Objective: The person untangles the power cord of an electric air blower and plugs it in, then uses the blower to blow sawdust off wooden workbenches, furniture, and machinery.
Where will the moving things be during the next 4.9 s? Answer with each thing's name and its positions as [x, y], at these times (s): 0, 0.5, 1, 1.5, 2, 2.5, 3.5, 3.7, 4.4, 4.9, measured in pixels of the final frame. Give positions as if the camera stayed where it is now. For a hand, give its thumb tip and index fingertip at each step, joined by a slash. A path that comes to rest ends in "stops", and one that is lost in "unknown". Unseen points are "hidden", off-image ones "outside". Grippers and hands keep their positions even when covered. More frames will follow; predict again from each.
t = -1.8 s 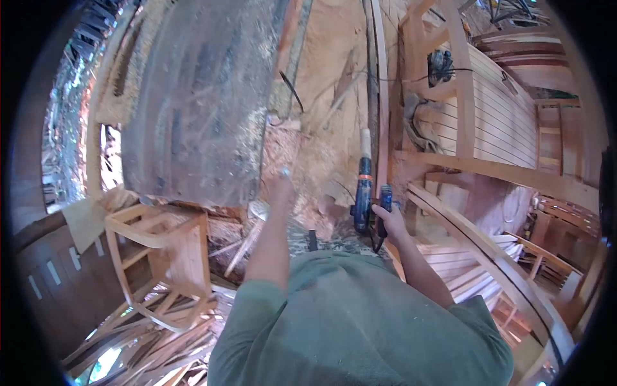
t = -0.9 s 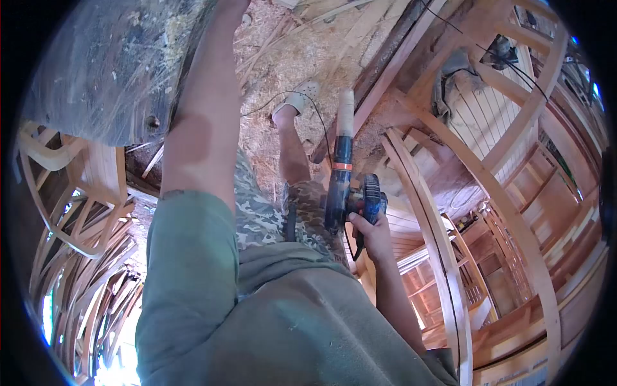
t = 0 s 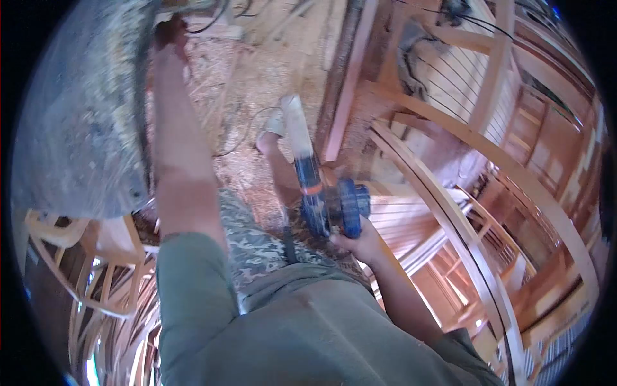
blue electric air blower: [326, 203] [325, 223] [314, 223] [315, 218] [305, 214] [310, 199] [257, 183] [258, 186] [275, 181] [273, 172]
thin black power cord with plug: [231, 151] [221, 157] [218, 157] [220, 160] [219, 158] [221, 154] [234, 90] [233, 88] [210, 66] [211, 71]
left hand: [184, 17]/[185, 24] [175, 21]/[172, 28] [173, 23]/[172, 27] [188, 25]/[177, 31] [163, 37]/[173, 42] [190, 30]/[191, 40] [202, 18]/[203, 23] [198, 8]/[197, 17] [184, 15]/[185, 13] [197, 14]/[181, 21]
right hand: [330, 240]/[335, 220] [333, 258]/[334, 236] [325, 257]/[326, 236] [328, 253]/[329, 227] [322, 243]/[325, 222] [324, 231]/[327, 213] [269, 202]/[262, 195] [269, 202]/[262, 195] [289, 209]/[282, 197] [291, 194]/[283, 186]

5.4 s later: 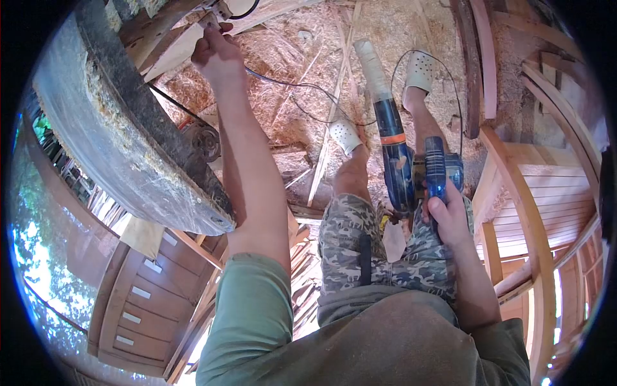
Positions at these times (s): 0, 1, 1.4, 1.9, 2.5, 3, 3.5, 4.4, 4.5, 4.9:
blue electric air blower: [410, 166] [398, 177] [436, 362] hidden hidden hidden hidden hidden hidden hidden
thin black power cord with plug: [275, 80] outside stops
left hand: [208, 27]/[226, 27] [204, 33]/[212, 34] [310, 196]/[306, 187] [187, 285]/[193, 258] [96, 206]/[116, 179] unknown
right hand: [432, 199]/[426, 183] [412, 231]/[419, 203] outside/[474, 353] unknown

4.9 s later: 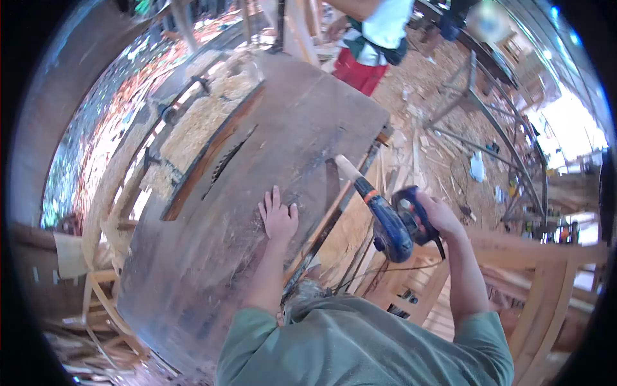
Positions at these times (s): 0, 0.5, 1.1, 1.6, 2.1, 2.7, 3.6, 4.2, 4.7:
blue electric air blower: [395, 220] [364, 85] [227, 95] [268, 72] [366, 305] [321, 366] outside [283, 381] [277, 383]
thin black power cord with plug: [386, 270] [386, 270] [386, 270] [386, 270] [386, 270] [386, 270] [386, 270] [386, 270] [231, 335]
left hand: [292, 207]/[284, 208] [210, 233]/[208, 240] [208, 233]/[209, 241] [207, 233]/[207, 239] [216, 270]/[210, 271] [215, 344]/[210, 344] outside [223, 335]/[217, 330] [225, 324]/[215, 316]
right hand: [419, 190]/[414, 210] [350, 39]/[381, 62] [190, 70]/[237, 59] [237, 91]/[269, 63] [381, 311]/[382, 298] [333, 366]/[335, 363] outside outside/[285, 385] outside

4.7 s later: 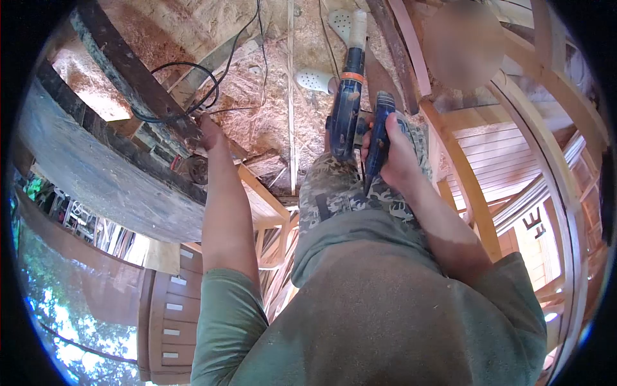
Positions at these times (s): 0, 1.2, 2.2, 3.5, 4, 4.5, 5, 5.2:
blue electric air blower: [355, 114] [366, 109] [348, 119] [348, 102] [369, 110] [343, 143] [310, 250] [322, 206]
thin black power cord with plug: [241, 108] [249, 106] [232, 127] [231, 116] [231, 96] [234, 94] [205, 60] [232, 86]
left hand: [203, 110]/[191, 118] [196, 106]/[198, 104] [195, 110]/[201, 111] [196, 112]/[193, 110] [206, 117]/[206, 115] [189, 125]/[193, 116] [219, 138]/[212, 137] [211, 121]/[207, 123]
right hand: [393, 113]/[371, 124] [405, 107]/[382, 116] [379, 110]/[360, 121] [363, 127]/[362, 121] [416, 134]/[395, 124] [375, 183]/[369, 162] [348, 295]/[347, 244] [353, 258]/[359, 213]

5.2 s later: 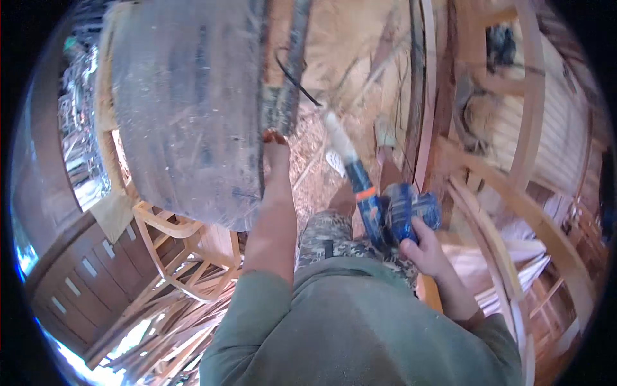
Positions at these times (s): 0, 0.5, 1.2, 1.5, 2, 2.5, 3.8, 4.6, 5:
blue electric air blower: [386, 209] [394, 202] [401, 196] [400, 191] [378, 201] [354, 209] [365, 199] [365, 194] [362, 194]
thin black power cord with plug: [313, 121] [303, 141] [295, 157] [296, 158] [295, 155] [299, 159] [297, 154] [299, 149] [299, 146]
left hand: [282, 131]/[272, 131] [293, 115]/[280, 117] [272, 115]/[279, 120] [267, 119]/[278, 124] [273, 118]/[278, 128] [279, 120]/[283, 131] [270, 117]/[278, 127] [269, 109]/[279, 116] [266, 109]/[273, 118]
right hand: [402, 242]/[399, 227] [413, 217]/[397, 216] [414, 207]/[400, 205] [410, 200]/[398, 198] [377, 212]/[373, 204] [352, 219]/[351, 214] [363, 209]/[362, 205] [360, 206]/[360, 203] [358, 208]/[357, 201]

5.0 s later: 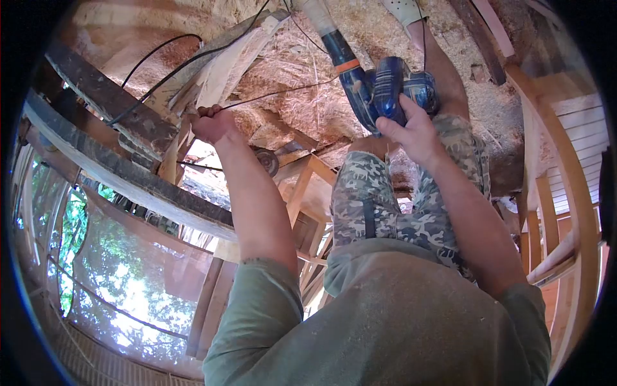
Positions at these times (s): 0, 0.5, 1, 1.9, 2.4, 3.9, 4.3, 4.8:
blue electric air blower: [373, 90] [360, 92] [337, 88] [241, 353] [112, 341] [121, 280] [90, 269] hidden
thin black power cord with plug: [265, 96] [252, 81] [241, 101] outside stops
left hand: [186, 115]/[199, 114] [193, 114]/[200, 109] [189, 123]/[193, 112] [156, 219]/[165, 213] [165, 230]/[181, 221] [182, 236]/[188, 228] [183, 234]/[190, 226] [157, 221]/[170, 212]
right hand: [377, 121]/[380, 104] [368, 113]/[373, 103] [353, 124]/[360, 105] outside/[272, 366] [110, 354]/[100, 341] [100, 276]/[109, 276] [70, 267]/[76, 265] unknown

